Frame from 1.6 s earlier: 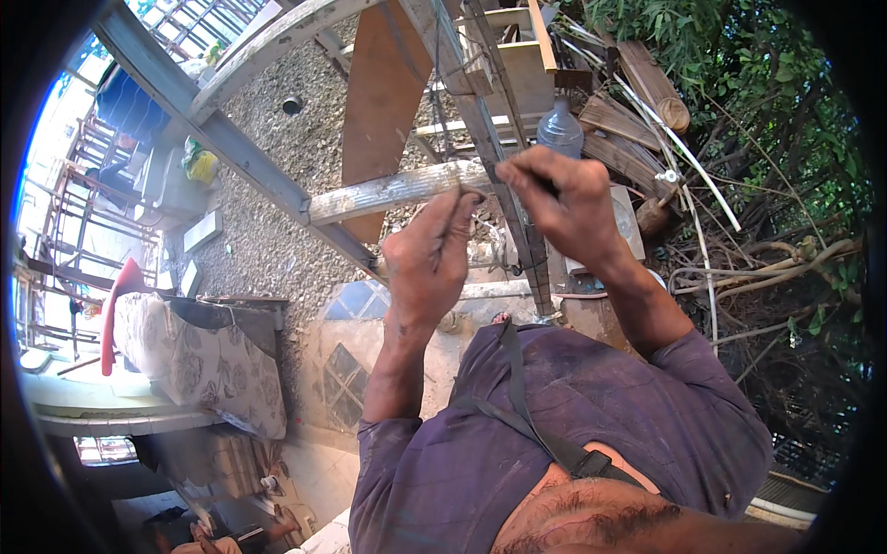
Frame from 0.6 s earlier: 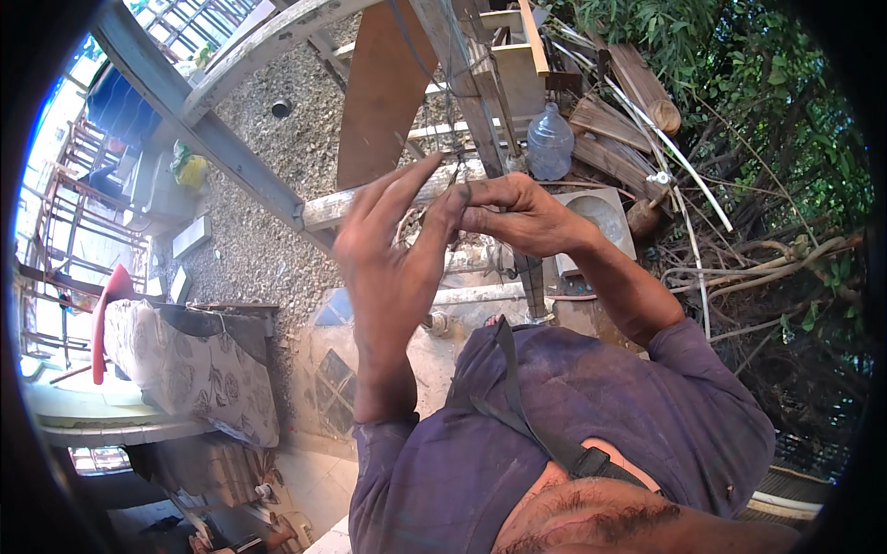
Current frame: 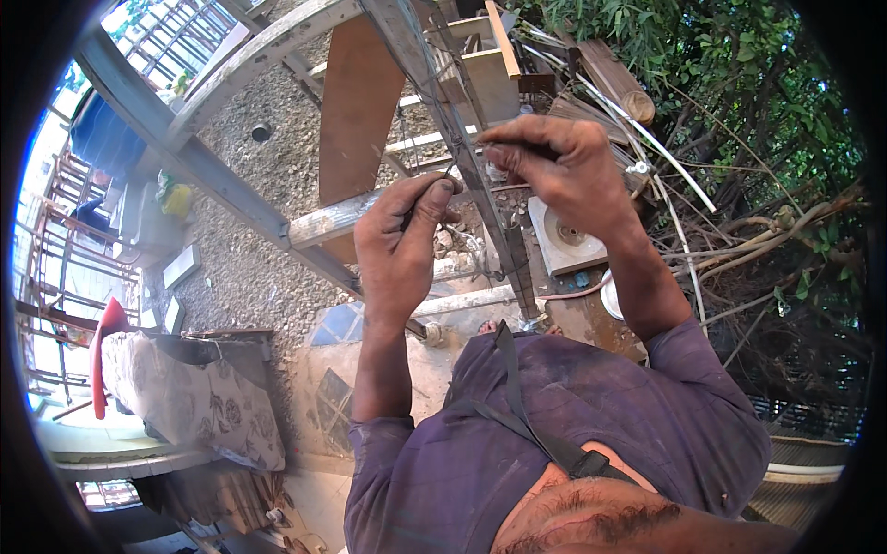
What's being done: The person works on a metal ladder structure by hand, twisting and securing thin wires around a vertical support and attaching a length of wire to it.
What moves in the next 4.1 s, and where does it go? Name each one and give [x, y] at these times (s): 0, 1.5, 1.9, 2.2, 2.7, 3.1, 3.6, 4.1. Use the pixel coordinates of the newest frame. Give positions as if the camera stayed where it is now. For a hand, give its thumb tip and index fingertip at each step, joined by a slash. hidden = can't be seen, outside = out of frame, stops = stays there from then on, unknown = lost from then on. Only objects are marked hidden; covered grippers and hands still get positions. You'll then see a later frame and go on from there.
thin dark wire: [457, 161] [478, 106] [441, 140] [458, 136] [443, 131] [501, 86] [511, 66] [502, 70]
left hand: [445, 188]/[446, 177] [454, 91]/[454, 94] [397, 116]/[417, 123] [405, 111]/[419, 117] [431, 113]/[435, 111] [481, 104]/[484, 85] [489, 75]/[486, 66] [487, 79]/[483, 73]
right hand: [497, 153]/[485, 143] [516, 130]/[498, 107] [474, 144]/[438, 149] [469, 167]/[478, 100] [454, 155]/[444, 136] [532, 72]/[506, 117] [504, 91]/outside [505, 25]/[480, 36]

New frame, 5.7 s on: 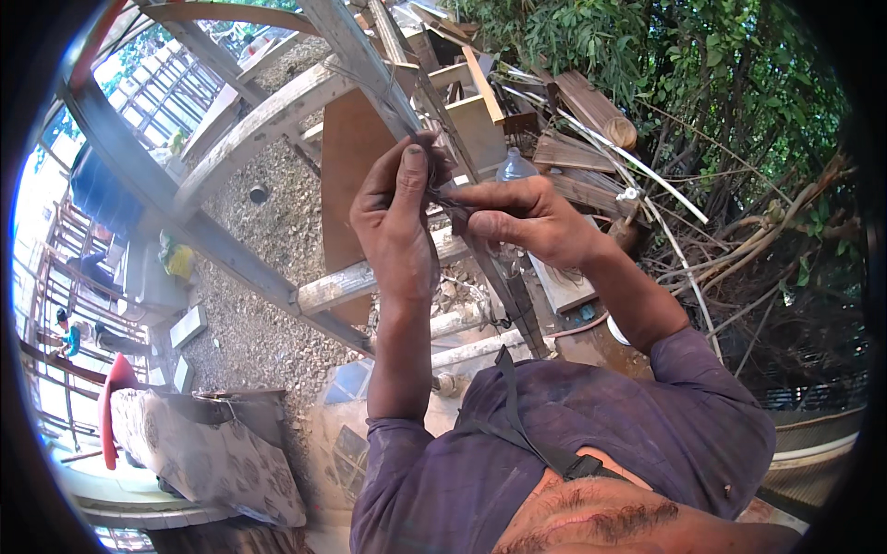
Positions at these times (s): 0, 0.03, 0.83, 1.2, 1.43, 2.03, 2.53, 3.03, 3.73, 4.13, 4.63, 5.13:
thin dark wire: [435, 195] [441, 194] [437, 146] [436, 151] [459, 184] [459, 188] [435, 222] [427, 210] [423, 205] [410, 197] [425, 197] [432, 191]
left hand: [409, 155]/[421, 138] [412, 156]/[422, 140] [432, 156]/[435, 154] [418, 172]/[430, 165] [434, 180]/[436, 170] [457, 222]/[454, 210] [425, 241]/[435, 232] [426, 221]/[430, 211] [432, 236]/[414, 205] [388, 212]/[394, 208] [390, 206]/[414, 207] [432, 220]/[394, 211]
right hand: [480, 217]/[447, 184] [479, 216]/[453, 181] [452, 150]/[452, 138] [450, 155]/[448, 147] [471, 207]/[472, 192] [504, 191]/[486, 174] [450, 260]/[435, 247] [431, 191]/[425, 187] [440, 193]/[432, 186] [430, 198]/[424, 188] [447, 183]/[436, 183] [451, 175]/[436, 168]

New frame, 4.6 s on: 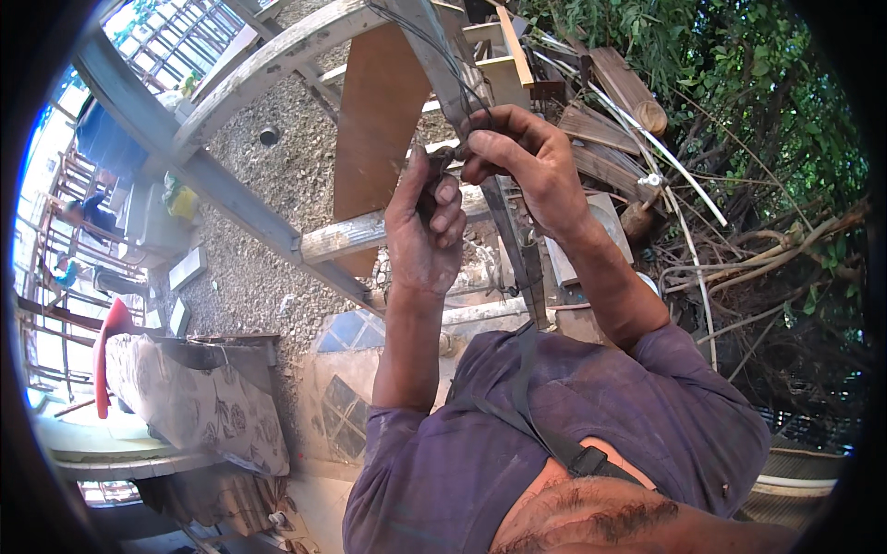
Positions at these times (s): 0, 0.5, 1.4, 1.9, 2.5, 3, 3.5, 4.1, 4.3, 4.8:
thin dark wire: [455, 150] [464, 143] [467, 173] [479, 160] [481, 171] [472, 181] [481, 173] [507, 167] [500, 157] [486, 167]
left hand: [414, 155]/[441, 159] [464, 176]/[422, 161] [449, 190]/[475, 185] [459, 185]/[455, 170] [466, 200]/[464, 188] [490, 241]/[484, 227] [486, 210]/[465, 180] [484, 190]/[498, 166] [536, 206]/[545, 188] [481, 187]/[496, 165]
right hand: [483, 138]/[469, 135] [489, 128]/[472, 119] [489, 154]/[474, 122] [541, 201]/[528, 189] [550, 180]/[544, 170] [468, 261]/[456, 232] [493, 201]/[481, 183] [551, 177]/[533, 207] [510, 216]/[510, 206] [504, 263]/[492, 216]

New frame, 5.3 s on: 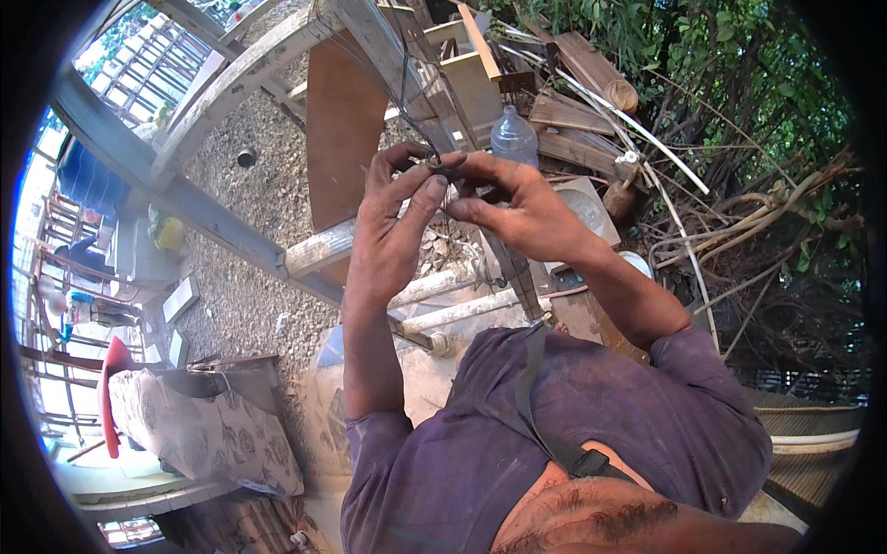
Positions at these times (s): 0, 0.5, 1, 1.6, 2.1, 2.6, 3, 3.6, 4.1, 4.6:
thin dark wire: [435, 161] [441, 169] [430, 186] [405, 178] [424, 160] [445, 155] [444, 164] [451, 141] [446, 137] [441, 146]
left hand: [440, 188]/[449, 161] [451, 184]/[452, 164] [419, 202]/[420, 171] [406, 203]/[431, 196] [448, 175]/[475, 171] [468, 176]/[460, 162] [430, 140]/[428, 125] [470, 173]/[454, 136] [466, 172]/[447, 146] [419, 151]/[419, 142]
right hand: [458, 200]/[441, 174] [476, 211]/[469, 208] [449, 232]/[448, 216] [410, 167]/[401, 160] [411, 131]/[392, 154] [457, 159]/[448, 109] [445, 135]/[432, 125] [458, 117]/[452, 106] [454, 149]/[456, 126] [470, 152]/[460, 142]

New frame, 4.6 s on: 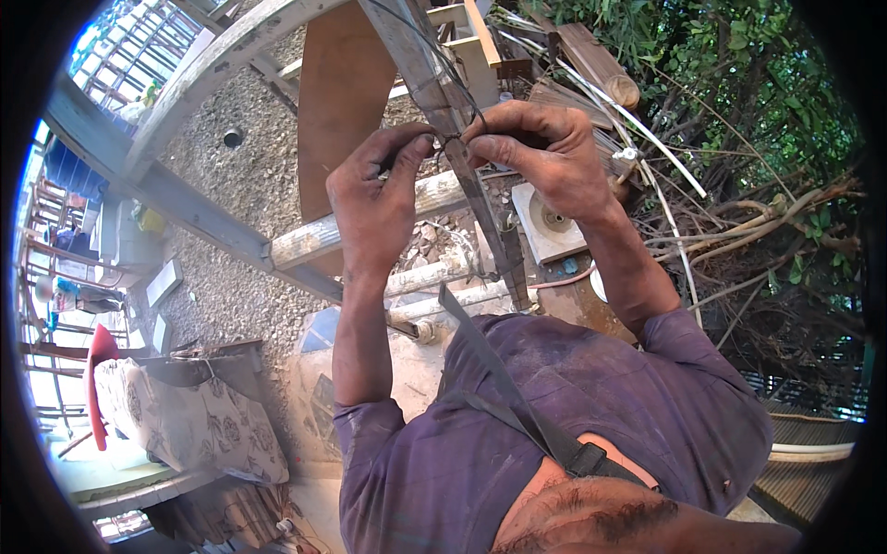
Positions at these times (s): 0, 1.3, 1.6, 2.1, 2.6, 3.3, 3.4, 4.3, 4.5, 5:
thin dark wire: [450, 137] [463, 161] [482, 171] [511, 136] [495, 150] [496, 156] [492, 158] [473, 176] [459, 159] [459, 178]
left hand: [425, 140]/[425, 131] [456, 217]/[446, 181] [481, 213]/[469, 166] [479, 189]/[489, 112] [489, 200]/[430, 97] [473, 151]/[478, 149] [461, 151]/[467, 157] [456, 194]/[457, 179] [482, 203]/[482, 178] [463, 204]/[466, 176]
right hand: [483, 146]/[472, 135] [430, 195]/[411, 171] [497, 204]/[506, 158] [503, 186]/[493, 169] [499, 192]/[494, 169] [521, 182]/[513, 181] [516, 185]/[507, 180] [499, 229]/[488, 229] [454, 228]/[450, 214] [477, 233]/[483, 226]

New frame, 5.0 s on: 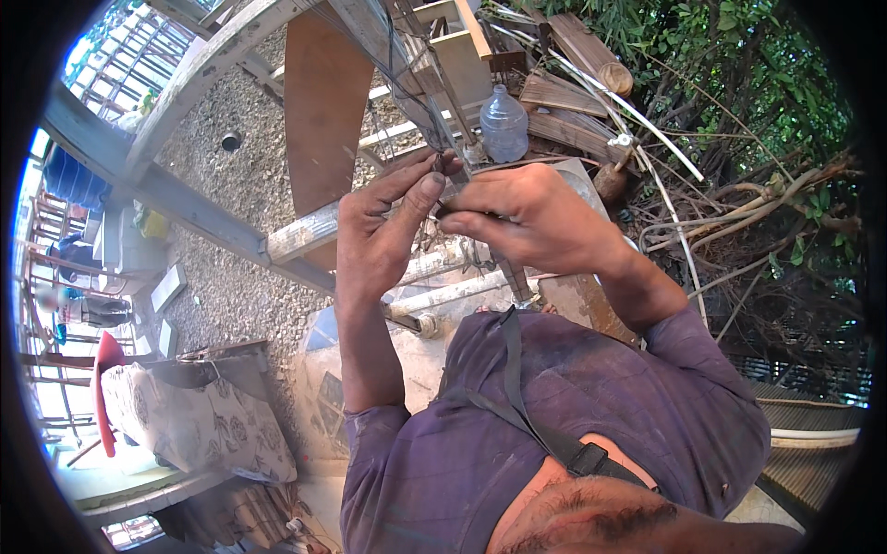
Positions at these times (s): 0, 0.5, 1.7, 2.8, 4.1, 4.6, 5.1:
thin dark wire: [439, 161] [440, 148] [430, 156] [417, 149] [410, 175] [391, 78] hidden
left hand: [444, 185]/[448, 159] [432, 165]/[440, 151] [419, 178]/[430, 145] [434, 181]/[437, 148] [467, 200]/[475, 132] [386, 135]/[391, 116] [398, 56]/[369, 47]
right hand: [459, 213]/[465, 207] [488, 166]/[477, 174] [450, 174]/[428, 170] [452, 214]/[433, 188] [453, 208]/[454, 197] [444, 98]/[457, 82] outside

